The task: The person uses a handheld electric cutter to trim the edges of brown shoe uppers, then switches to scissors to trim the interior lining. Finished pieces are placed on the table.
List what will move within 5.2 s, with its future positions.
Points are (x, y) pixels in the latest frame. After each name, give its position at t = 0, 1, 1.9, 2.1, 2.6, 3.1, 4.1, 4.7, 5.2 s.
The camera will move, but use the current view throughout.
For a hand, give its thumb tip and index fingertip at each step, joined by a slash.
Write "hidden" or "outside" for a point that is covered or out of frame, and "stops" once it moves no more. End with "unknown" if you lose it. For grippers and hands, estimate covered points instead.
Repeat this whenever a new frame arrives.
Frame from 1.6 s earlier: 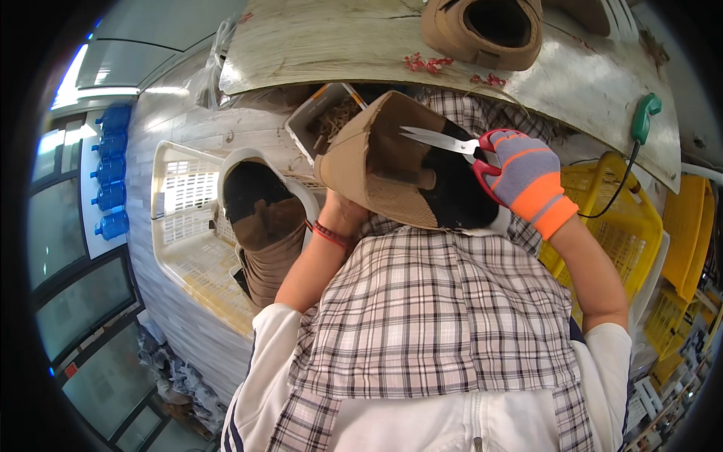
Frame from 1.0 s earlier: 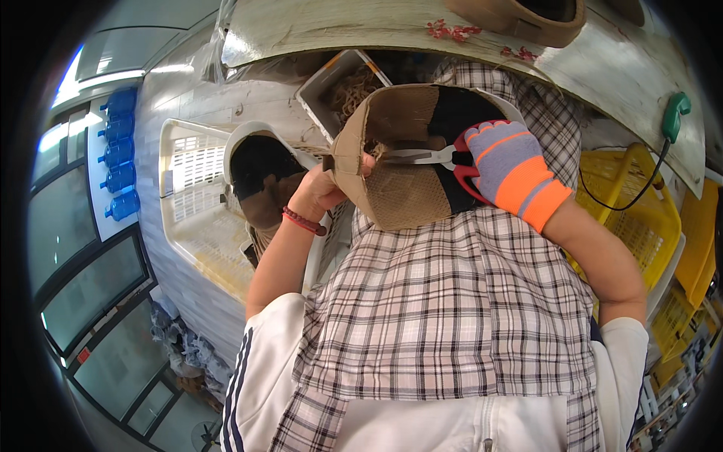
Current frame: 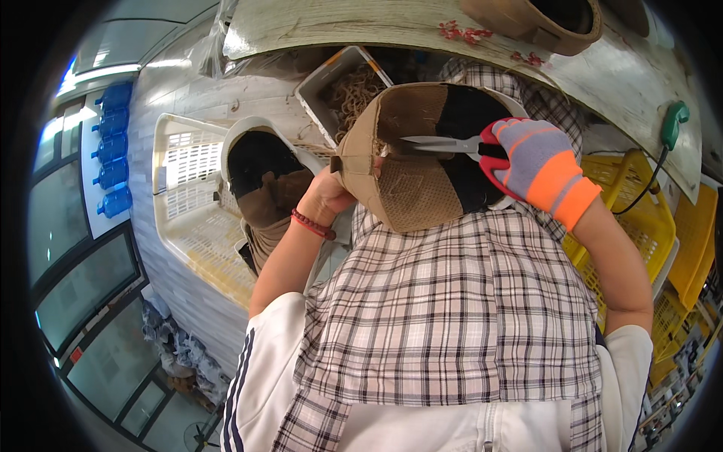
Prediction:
red-handled scissors: (472, 146) (485, 159) (487, 153) (485, 161) (472, 166) (457, 166) (491, 148) (464, 132) (457, 156)
left hand: (366, 166)/(375, 155) (372, 169)/(376, 155) (371, 169)/(377, 156) (378, 173)/(378, 154) (381, 177)/(382, 157) (379, 175)/(379, 156) (377, 139)/(381, 121) (374, 130)/(377, 112) (373, 121)/(381, 105)
right hand: (490, 164)/(495, 140) (489, 196)/(510, 155) (489, 191)/(516, 159) (490, 203)/(515, 156) (480, 208)/(505, 166) (461, 210)/(493, 164) (482, 157)/(518, 186) (449, 144)/(494, 166) (458, 174)/(493, 174)

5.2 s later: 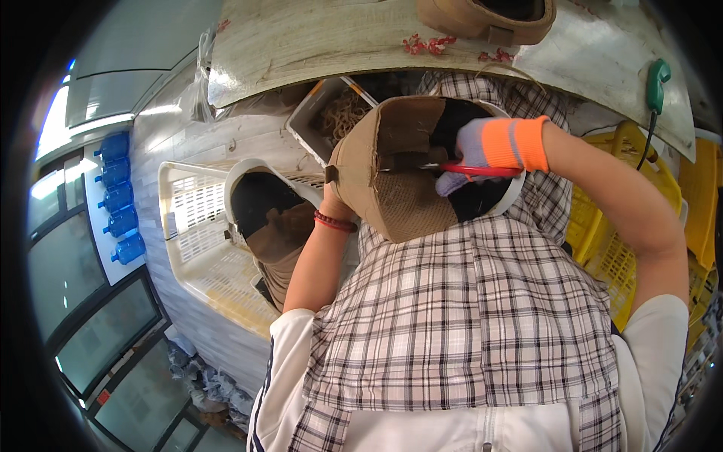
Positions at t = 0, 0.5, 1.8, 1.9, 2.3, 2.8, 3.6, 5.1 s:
red-handled scissors: (444, 168) (485, 164) (549, 162) (544, 160) (548, 152) (549, 147) (549, 163) (466, 132)
brown shoe upper: (416, 167) (428, 148) outside outside outside stops
brown shoe upper: hidden hidden hidden hidden hidden hidden (325, 154) (421, 171)
left hand: (361, 146)/(366, 129) (383, 133)/(390, 118) outside outside unknown
right hand: (447, 186)/(483, 179) (500, 142)/(504, 201) (558, 172)/(520, 179) (557, 171)/(518, 178) (561, 165)/(523, 173) (565, 160)/(524, 170) (534, 176)/(529, 158) (499, 146)/(491, 118)

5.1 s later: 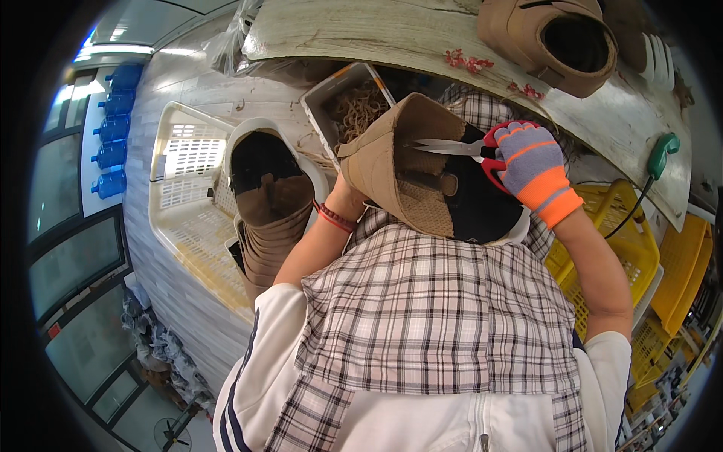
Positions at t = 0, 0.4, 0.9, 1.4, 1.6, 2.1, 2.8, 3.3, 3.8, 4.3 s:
red-handled scissors: (476, 149) (480, 151) (476, 149) (476, 150) (484, 141) (461, 172) (472, 161) (471, 165) (477, 152) (451, 182)
left hand: (377, 132)/(382, 128) (380, 131)/(384, 129) (389, 129)/(391, 130) (386, 129)/(389, 131) (382, 131)/(386, 128) (383, 130)/(385, 127) (385, 131)/(390, 126) (392, 131)/(395, 131) (386, 134)/(389, 124) (364, 183)/(371, 182)
right hand: (502, 170)/(502, 142) (505, 169)/(504, 144) (501, 168)/(503, 141) (501, 166)/(503, 141) (501, 163)/(506, 141) (484, 181)/(495, 171) (490, 182)/(495, 155) (482, 180)/(493, 164) (483, 167)/(494, 159) (471, 201)/(477, 175)

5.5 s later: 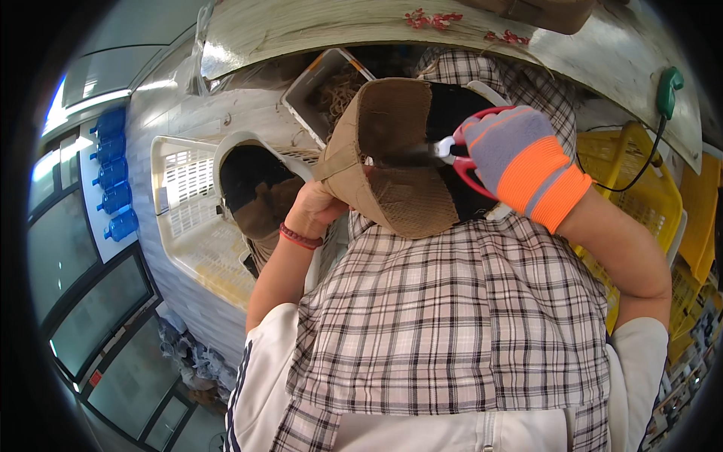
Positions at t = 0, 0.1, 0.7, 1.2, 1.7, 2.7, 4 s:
red-handled scissors: (445, 149) (446, 138) (443, 169) (452, 150) (462, 178) (464, 176) (471, 138)
brown shoe upper: (403, 158) (402, 158) (409, 160) (411, 161) (413, 156) (417, 154) (415, 148)
left hand: (356, 184)/(361, 168) (352, 180)/(360, 165) (357, 181)/(365, 167) (358, 180)/(367, 164) (364, 181)/(377, 161) (365, 183)/(372, 166) (370, 129)/(364, 105)
right hand: (468, 161)/(474, 138) (462, 162)/(474, 128) (447, 214)/(480, 164) (458, 192)/(486, 149) (490, 191)/(487, 164) (493, 189)/(489, 165) (484, 163)/(502, 175)

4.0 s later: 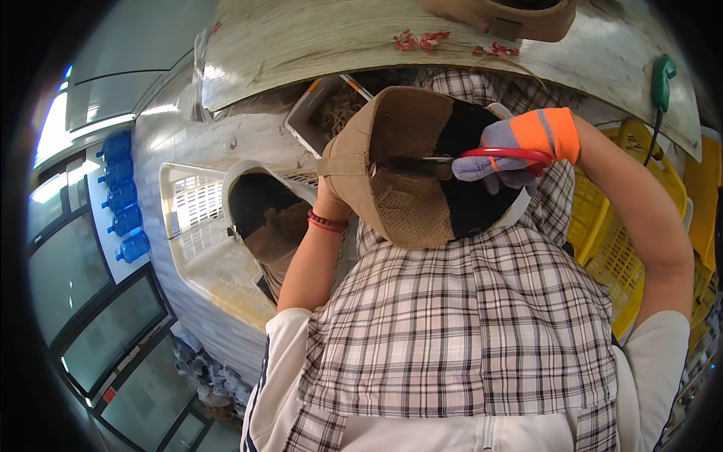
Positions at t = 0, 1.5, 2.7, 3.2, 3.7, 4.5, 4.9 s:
red-handled scissors: (465, 156) (492, 169) (499, 171) (493, 172) (497, 180) (525, 161) (529, 156)
brown shoe upper: (416, 166) (418, 135) (421, 140) (397, 140) (398, 146) outside outside
short stack of brown shoe uppers: (505, 17) (505, 17) (505, 17) (505, 17) (505, 17) outside outside
left hand: (371, 151)/(363, 127) (375, 124)/(375, 101) (373, 129)/(373, 100) (344, 134)/(342, 104) (348, 137)/(344, 106) outside outside
right hand: (479, 180)/(499, 189) (518, 161)/(503, 189) (505, 193)/(512, 177) (523, 182)/(516, 206) (510, 212)/(502, 195) (543, 177)/(506, 191) (550, 169)/(502, 190)

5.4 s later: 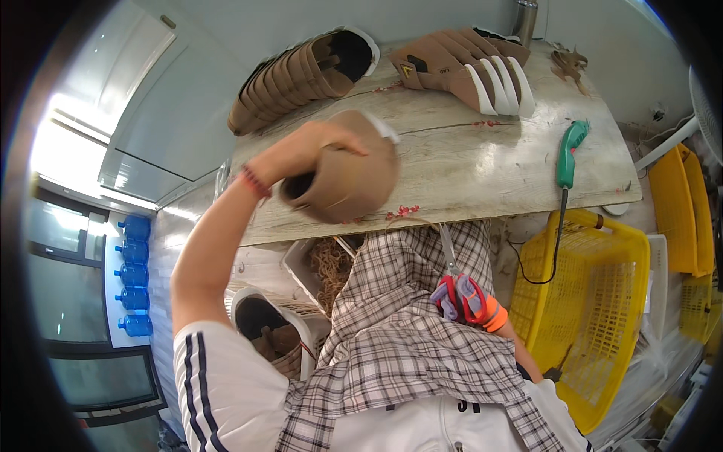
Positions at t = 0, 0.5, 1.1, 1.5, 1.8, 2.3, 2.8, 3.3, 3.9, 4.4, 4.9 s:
red-handled scissors: (453, 272) (448, 269) (455, 270) (455, 266) (455, 266) (460, 266) (482, 284) (434, 269) (427, 267) (429, 254) (394, 260)
brown shoe upper: (343, 169) (268, 173) stops
short stack of brown shoe uppers: (339, 175) (266, 176) stops
stack of white-toed brown shoe uppers: (463, 70) (463, 70) (464, 69) (430, 78) (411, 107) (397, 156) stops
brown shoe upper: (441, 79) (441, 79) (443, 80) (412, 96) (384, 120) (345, 124) (277, 179) (369, 281) stops
left hand: (339, 155)/(361, 150) (263, 105)/(285, 88) (380, 60)/(392, 67) (374, 97)/(380, 97) (388, 167)/(384, 161) (336, 169)/(341, 159) (235, 241)/(225, 210) (303, 289)/(319, 277) (352, 273)/(353, 261) (337, 258)/(348, 252) (338, 265)/(344, 253)
right hand: (464, 278)/(436, 301) (459, 275)/(430, 298) (466, 276)/(434, 298) (468, 272)/(437, 294) (466, 272)/(436, 292) (465, 270)/(439, 290) (488, 289)/(470, 280) (444, 276)/(446, 261) (441, 275)/(442, 257) (438, 265)/(441, 246) (416, 260)/(411, 243)

